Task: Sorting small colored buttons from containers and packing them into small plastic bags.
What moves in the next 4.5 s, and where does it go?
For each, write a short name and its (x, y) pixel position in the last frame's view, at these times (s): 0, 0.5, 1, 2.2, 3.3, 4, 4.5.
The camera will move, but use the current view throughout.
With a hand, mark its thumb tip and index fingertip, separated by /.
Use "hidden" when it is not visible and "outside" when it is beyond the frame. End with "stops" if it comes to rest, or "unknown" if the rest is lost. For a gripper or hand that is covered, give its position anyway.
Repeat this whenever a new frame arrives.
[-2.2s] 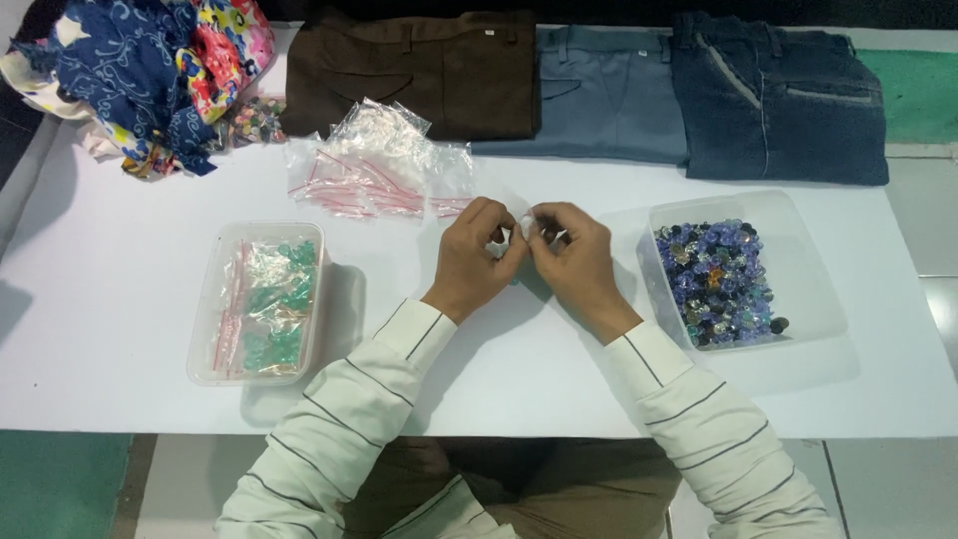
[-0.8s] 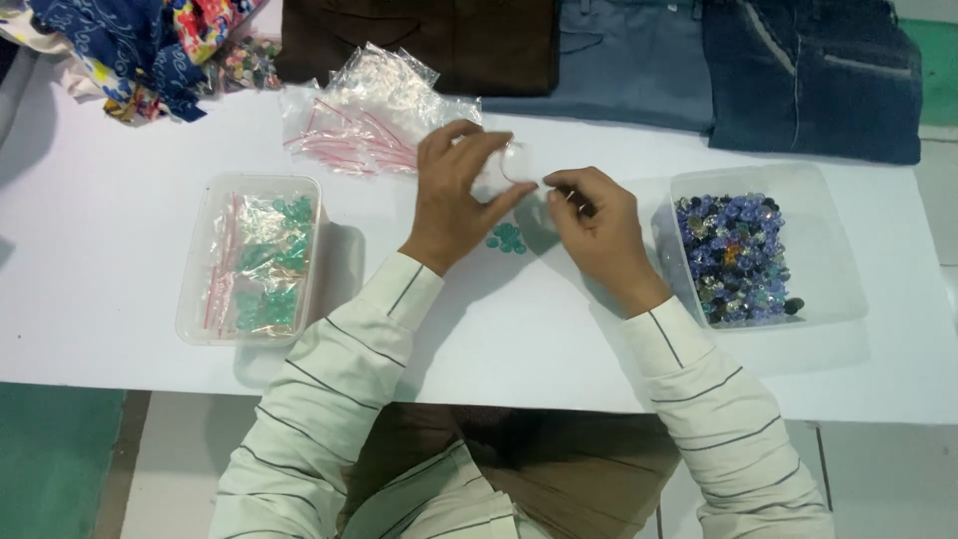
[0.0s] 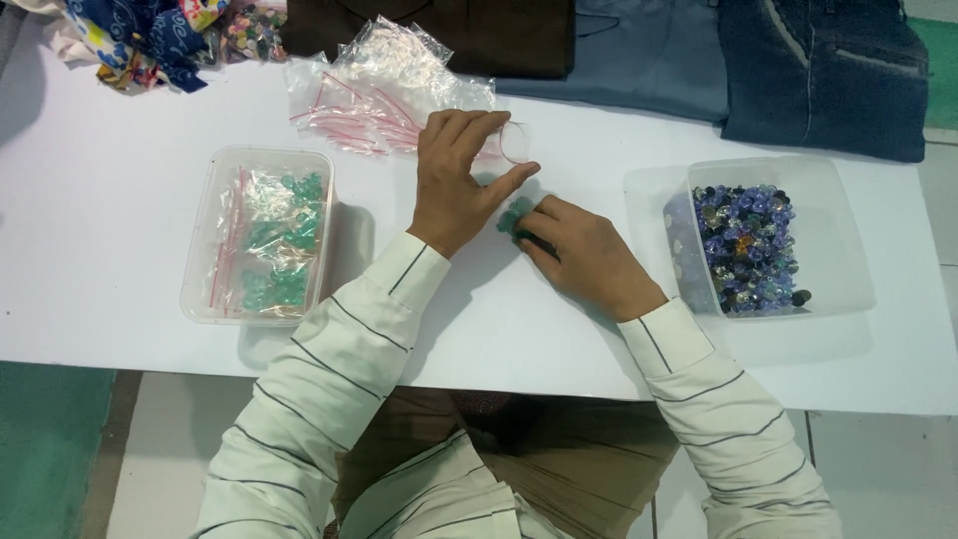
small clear zip bag: (504, 147) (513, 149) (494, 135) (519, 157) (505, 144) (503, 148) (484, 133)
bunch of green buttons: (513, 219) (513, 214) (513, 214) (513, 214) (518, 215) (507, 152) (489, 135)
left hand: (533, 162)/(509, 114) (542, 166)/(517, 119) (523, 146)/(490, 105) (546, 177)/(523, 131) (528, 158)/(504, 120) (532, 166)/(506, 123) (514, 143)/(482, 104)
right hand: (522, 241)/(518, 234) (550, 169)/(548, 156) (534, 190)/(535, 169) (543, 151)/(549, 121) (526, 225)/(528, 210) (538, 197)/(527, 180) (528, 172)/(518, 168)

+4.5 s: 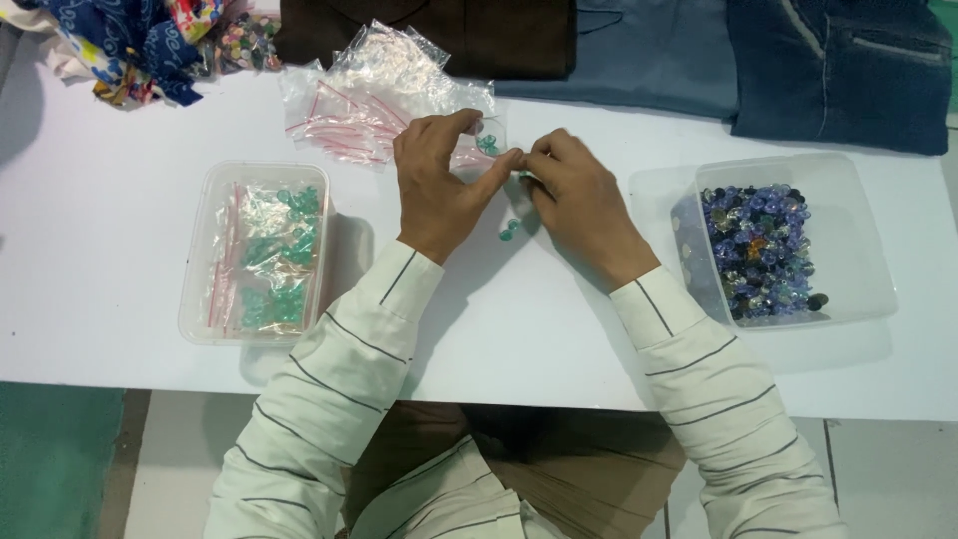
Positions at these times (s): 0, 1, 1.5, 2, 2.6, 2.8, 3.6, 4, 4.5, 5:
small clear zip bag: (482, 144) (475, 144) (486, 145) (517, 172) (515, 186) (527, 173) (521, 176) (521, 186) (440, 207) (236, 169)
bunch of green buttons: (488, 145) (484, 139) (492, 147) (522, 178) (514, 191) (519, 180) hidden hidden hidden (203, 184)
left hand: (514, 152)/(480, 113) (510, 144)/(471, 120) (519, 158)/(483, 123) (544, 187)/(520, 148) (534, 200)/(529, 150) (539, 203)/(523, 149) (523, 182)/(513, 167) (521, 197)/(515, 177) (438, 243)/(422, 182) (226, 180)/(186, 159)
right hand: (530, 181)/(519, 177) (552, 155)/(541, 140) (524, 226)/(512, 220) (533, 170)/(529, 152) (528, 189)/(531, 180) (530, 189)/(536, 175) (531, 184)/(529, 162) (524, 207)/(521, 185) (450, 202)/(456, 180) (259, 203)/(243, 172)

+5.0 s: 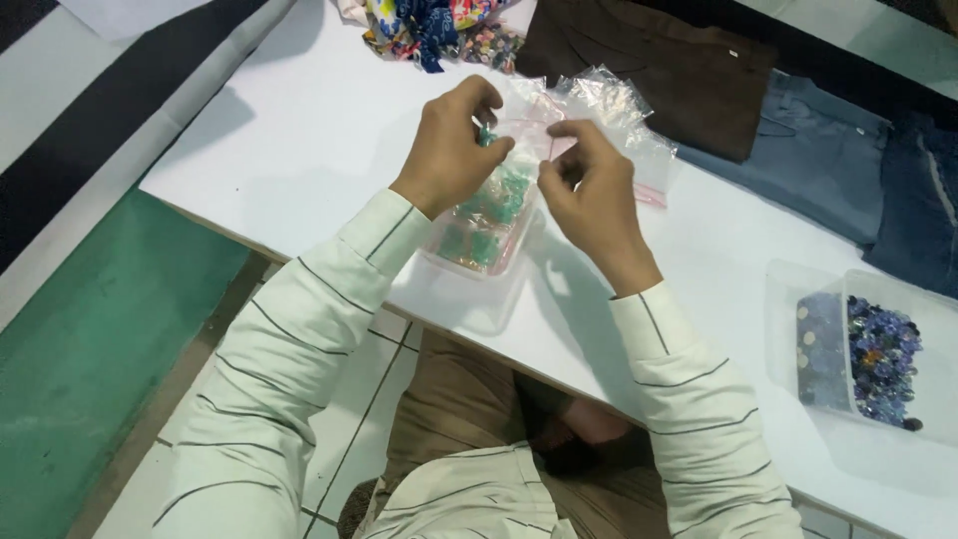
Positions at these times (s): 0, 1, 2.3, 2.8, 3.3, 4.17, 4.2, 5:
small clear zip bag: (509, 135) hidden (492, 179) stops
bunch of green buttons: (488, 136) hidden (477, 174) stops
left hand: (510, 140)/(496, 114) (565, 212)/(570, 190) (883, 361)/(877, 346) (867, 391)/(863, 389) (894, 336)/(891, 335) outside (957, 349)/outside (933, 348)/outside
right hand: (547, 164)/(547, 138) (615, 192)/(615, 180) (935, 395)/(920, 374) (929, 402)/(914, 382) (928, 377)/(907, 358) outside outside outside

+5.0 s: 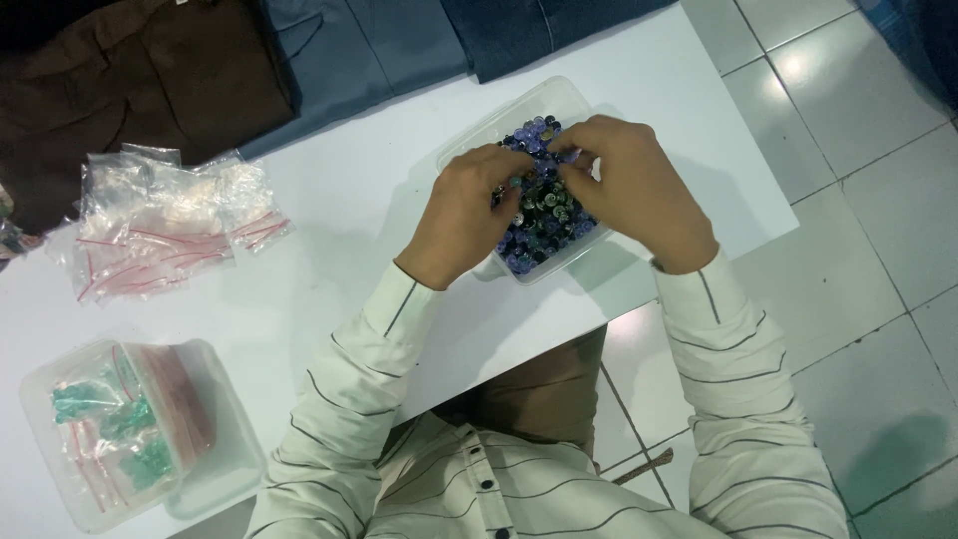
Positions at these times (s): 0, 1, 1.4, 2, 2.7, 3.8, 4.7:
green button: hidden hidden hidden (371, 252) (321, 271) stops
green button: hidden hidden hidden (388, 243) (330, 263) (341, 262) (341, 262)
left hand: (514, 188)/(537, 163) (514, 200)/(528, 181) (501, 205)/(524, 170) (363, 271)/(357, 234) (315, 290)/(300, 256) (471, 268)/(498, 232) (459, 244)/(491, 224)
right hand: (567, 169)/(553, 148) (546, 230)/(553, 237) (537, 205)/(526, 189) (379, 268)/(371, 254) (319, 285)/(311, 272) (537, 284)/(540, 248) (548, 238)/(544, 236)

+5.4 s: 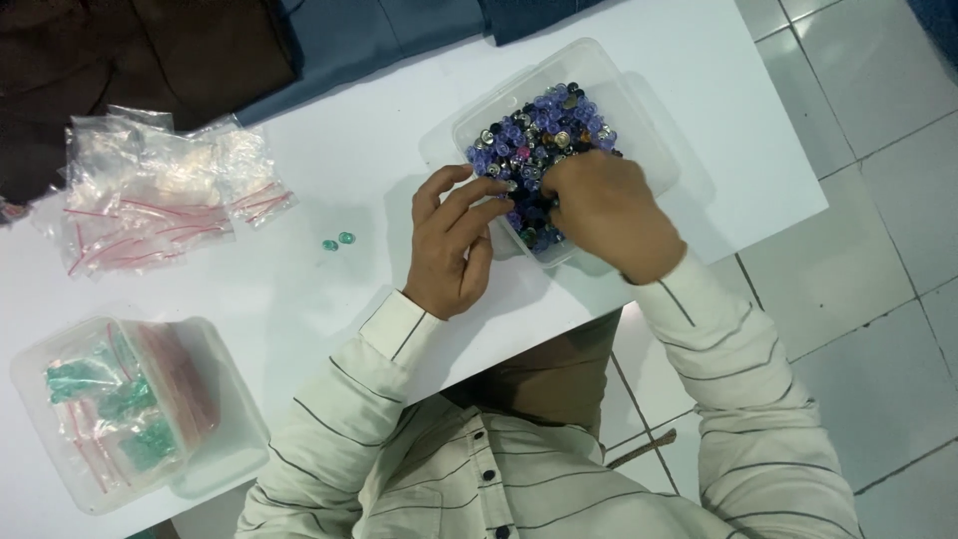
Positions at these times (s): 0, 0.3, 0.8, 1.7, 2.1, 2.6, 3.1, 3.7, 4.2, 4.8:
green button: hidden hidden (526, 167) (498, 167) (495, 179) (482, 201) (365, 261) (347, 269) (335, 274) (340, 268)
green button: hidden hidden hidden hidden (553, 167) (493, 195) (378, 250) (345, 265) stops
left hand: (474, 227)/(512, 207) (486, 220)/(516, 197) (532, 188)/(528, 166) (497, 174)/(502, 161) (499, 187)/(497, 166) (481, 212)/(477, 204) (362, 270)/(353, 262) (331, 284)/(311, 264) (334, 285)/(321, 262) (335, 279)/(326, 258)
right hand: (562, 207)/(555, 207) (565, 161)/(562, 148) (523, 171)/(524, 172) (574, 172)/(561, 165) (556, 181)/(546, 162) (490, 208)/(478, 195) (378, 264)/(362, 252) (351, 284)/(341, 256) (357, 278)/(339, 254) (347, 280)/(332, 257)

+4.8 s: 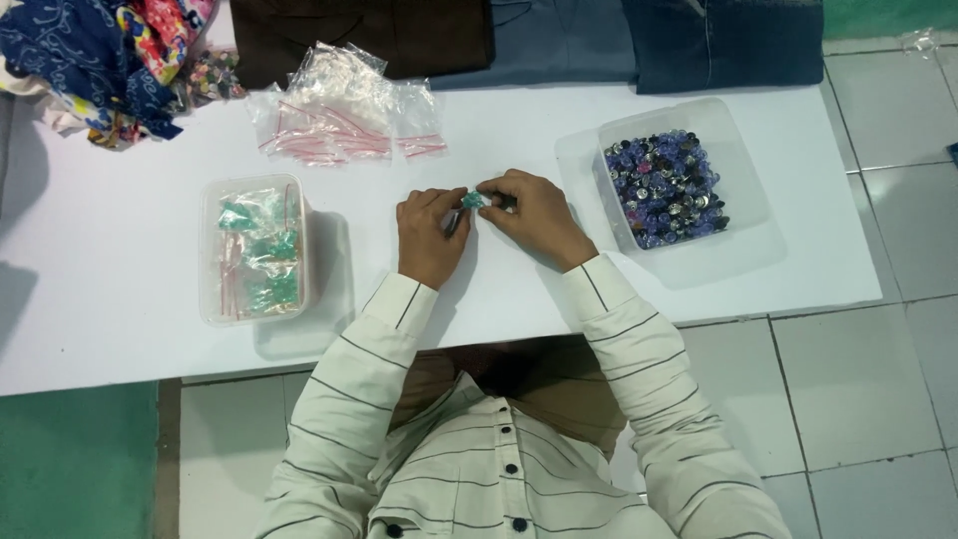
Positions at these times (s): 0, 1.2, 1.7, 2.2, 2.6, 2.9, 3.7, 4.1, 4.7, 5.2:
left hand: (465, 212)/(466, 192) (619, 238)/(660, 170) (622, 235)/(663, 153) (627, 235)/(666, 156) (626, 239)/(663, 162) (625, 239)/(663, 164) (667, 186)/(667, 169) (673, 162)/(673, 155) (630, 164)/(644, 156) (625, 167)/(639, 163)
right hand: (483, 208)/(478, 188) (642, 292)/(651, 249) (648, 274)/(644, 241) (654, 251)/(658, 200) (640, 259)/(638, 226) (657, 246)/(641, 225) (687, 160)/(682, 148) (687, 161)/(678, 147) (665, 190)/(658, 184) (711, 186)/(694, 189)

